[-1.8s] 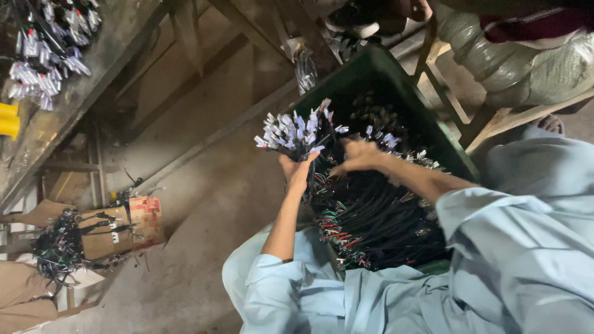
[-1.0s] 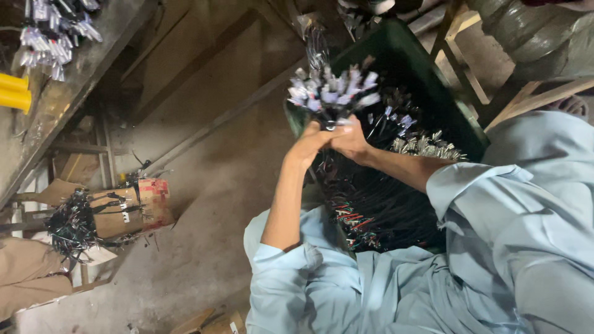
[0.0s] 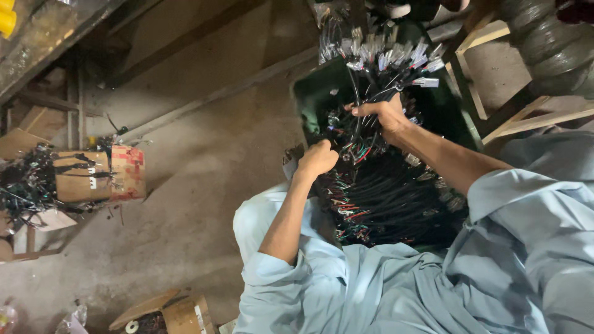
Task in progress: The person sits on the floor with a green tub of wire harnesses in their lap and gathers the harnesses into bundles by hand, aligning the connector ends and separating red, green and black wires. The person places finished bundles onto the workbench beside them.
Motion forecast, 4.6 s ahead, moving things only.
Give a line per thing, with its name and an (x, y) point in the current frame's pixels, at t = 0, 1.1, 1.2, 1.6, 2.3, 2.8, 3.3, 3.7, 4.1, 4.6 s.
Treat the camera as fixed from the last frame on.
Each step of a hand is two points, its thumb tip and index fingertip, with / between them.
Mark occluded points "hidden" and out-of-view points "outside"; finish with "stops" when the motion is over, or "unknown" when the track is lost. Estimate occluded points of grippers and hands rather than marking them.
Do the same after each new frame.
large bundle of black wire harnesses: (376, 95) (387, 73) (385, 75) (385, 83) (455, 118) (497, 118) (513, 106) (468, 122) (478, 130) (453, 131)
left hand: (331, 152)/(328, 147) (296, 187)/(333, 186) (294, 181)/(353, 186) (298, 131)/(345, 112) (327, 108)/(353, 103) (342, 132)/(349, 109) (320, 118)/(327, 117) (333, 113)/(341, 94) (343, 89)/(365, 91) (338, 95)/(376, 81)
right hand: (358, 116)/(355, 95) (383, 51)/(371, 44) (384, 49)/(370, 42) (383, 64)/(369, 49) (457, 125)/(445, 90) (532, 114)/(520, 87) (546, 104)/(529, 86) (485, 128)/(465, 114) (488, 146)/(453, 129) (472, 120)/(442, 109)

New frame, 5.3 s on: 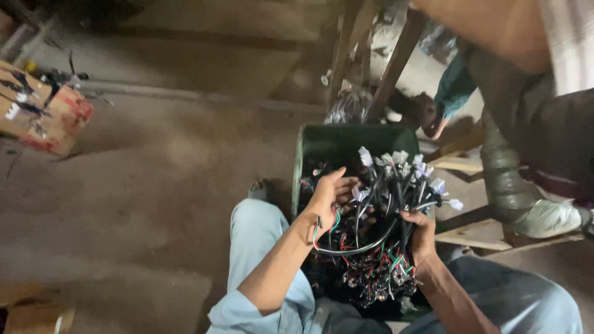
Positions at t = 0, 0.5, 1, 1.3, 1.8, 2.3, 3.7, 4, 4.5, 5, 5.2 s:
large bundle of black wire harnesses: (390, 218) (423, 201) (432, 202) (448, 195) (449, 201) (409, 202) (480, 206) (475, 210) (477, 215) (488, 220) (480, 219)
single black wire harness: hidden hidden hidden (361, 201) (354, 207) (357, 204) (326, 199) (352, 190) (344, 180) (319, 158) (308, 154)
left hand: (343, 167)/(359, 178) (305, 165)/(323, 173) (337, 172)/(340, 172) (348, 176)/(352, 154) (368, 215)/(365, 174) (370, 209)/(357, 198) (349, 211)/(343, 198) (360, 193)/(355, 185) (354, 177)/(353, 180) (321, 145)/(330, 153) (307, 152)/(306, 153)
right hand: (405, 212)/(379, 206) (445, 188)/(417, 182) (448, 193)/(430, 180) (466, 193)/(451, 178) (463, 191)/(446, 181) (419, 192)/(402, 187) (503, 204)/(488, 187) (494, 206)/(477, 191) (500, 213)/(479, 200) (511, 222)/(485, 205) (498, 220)/(474, 199)

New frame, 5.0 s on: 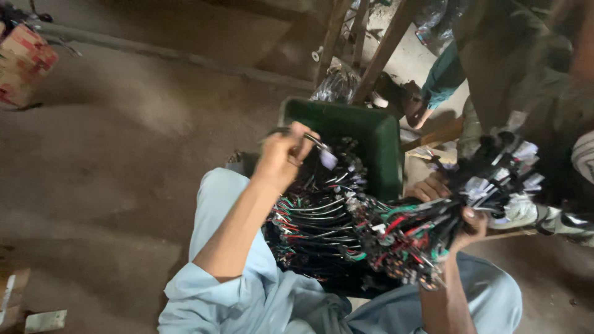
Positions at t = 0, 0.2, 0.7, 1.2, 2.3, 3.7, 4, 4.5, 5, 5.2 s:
large bundle of black wire harnesses: (450, 209) (444, 208) (367, 199) (366, 195) (352, 189) (389, 193) (381, 195) (349, 185) (345, 186) (311, 186)
single black wire harness: (299, 135) (288, 129) (351, 179) hidden hidden hidden hidden hidden hidden hidden
single black wire harness: hidden hidden hidden hidden hidden hidden (279, 164) (308, 160) hidden hidden
left hand: (302, 121)/(310, 131) (286, 127)/(286, 128) (348, 172)/(368, 159) (346, 198)/(355, 179) (334, 168)/(338, 169) (276, 194)/(277, 190) (277, 171)/(275, 168) (311, 154)/(310, 150) (303, 174)/(316, 175) (293, 157)/(306, 158)
right hand: (470, 213)/(450, 195) (459, 210)/(441, 189) (360, 202)/(349, 194) (354, 199)/(354, 188) (339, 184)/(340, 174) (391, 184)/(376, 172) (378, 189)/(365, 174) (341, 181)/(337, 169) (327, 193)/(346, 166) (303, 210)/(332, 175)

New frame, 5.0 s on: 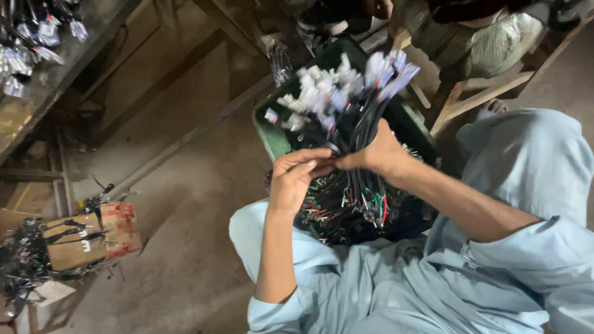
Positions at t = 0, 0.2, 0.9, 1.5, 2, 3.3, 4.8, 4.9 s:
large bundle of black wire harnesses: (351, 144) (327, 165) (338, 184) (331, 171) (327, 170) (329, 171) (313, 172) (317, 172)
small bunch of black wire harnesses: hidden hidden hidden hidden (355, 137) (364, 149) (388, 136) (388, 141)
left hand: (311, 163)/(321, 155) (300, 152)/(312, 142) (347, 195)/(345, 170) (333, 167)/(342, 154) (331, 165)/(347, 158) (343, 167)/(339, 156) (324, 168)/(318, 153) (335, 169)/(330, 156)
right hand: (337, 164)/(335, 129) (330, 192)/(326, 149) (356, 180)/(310, 165) (349, 149)/(348, 151) (350, 151)/(353, 139) (347, 174)/(361, 174) (374, 145)/(385, 152) (371, 148)/(383, 156)

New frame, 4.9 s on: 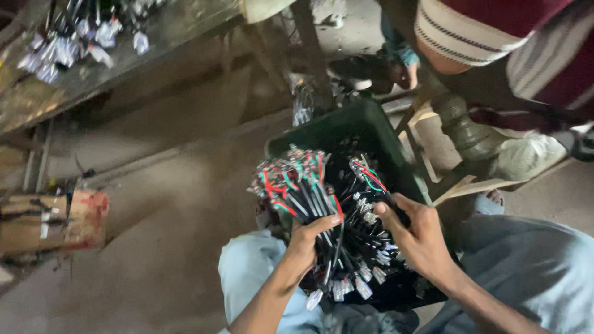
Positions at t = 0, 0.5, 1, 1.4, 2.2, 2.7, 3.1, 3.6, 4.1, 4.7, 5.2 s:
large bundle of black wire harnesses: (317, 218) (329, 220) (299, 201) (262, 203) (352, 219) (352, 227) (339, 225) (336, 227) (346, 227) (338, 224) (341, 225)
small bunch of black wire harnesses: (394, 206) (391, 212) (444, 193) (436, 201) (422, 189) (407, 200) (394, 207) (405, 206) (403, 206) (399, 207) (399, 211)
left hand: (336, 220)/(333, 205) (345, 218)/(344, 206) (309, 199)/(305, 185) (265, 198)/(265, 175) (351, 223)/(377, 197) (361, 230)/(370, 211) (346, 226)/(363, 210) (341, 231)/(355, 209) (352, 232)/(360, 208) (347, 224)/(353, 192) (351, 223)/(358, 208)
right hand: (377, 209)/(386, 219) (381, 212)/(376, 213) (421, 203)/(427, 197) (404, 210)/(418, 211) (390, 196)/(390, 195) (380, 212)/(382, 202) (391, 186)/(386, 200) (402, 184)/(392, 206) (372, 210)/(373, 206) (398, 195)/(385, 199) (367, 222)/(372, 213)

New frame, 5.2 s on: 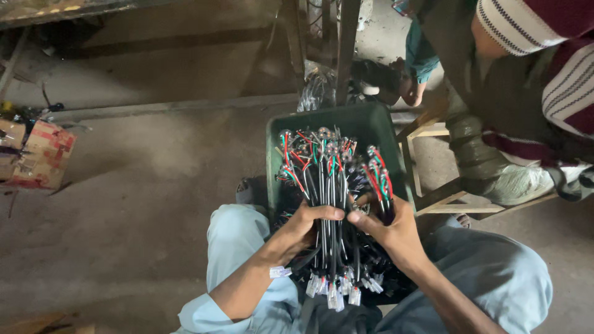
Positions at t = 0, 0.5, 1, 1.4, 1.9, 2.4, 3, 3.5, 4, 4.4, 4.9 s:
large bundle of black wire harnesses: (328, 213) (323, 212) (317, 206) (328, 214) (320, 210) (301, 197) (314, 206) (272, 183) (299, 192) (300, 196) (337, 218)
small bunch of black wire harnesses: (386, 212) (396, 209) (411, 216) (411, 208) (417, 200) (410, 204) (397, 205) (401, 208) (396, 208) (402, 209) (433, 200)
left hand: (339, 213)/(347, 201) (335, 212)/(343, 192) (327, 208)/(337, 179) (337, 216)/(350, 189) (320, 213)/(346, 195) (298, 190)/(318, 191) (322, 202)/(336, 193) (271, 168)/(286, 161) (309, 187)/(321, 184) (309, 186)/(322, 175) (340, 201)/(349, 196)
right hand: (353, 216)/(359, 208) (388, 203)/(384, 200) (416, 198)/(401, 212) (387, 200)/(394, 208) (390, 186)/(393, 190) (380, 206)/(390, 211) (375, 203)/(382, 210) (370, 216)/(378, 215) (382, 221)/(388, 218) (390, 202)/(397, 205) (446, 169)/(442, 188)

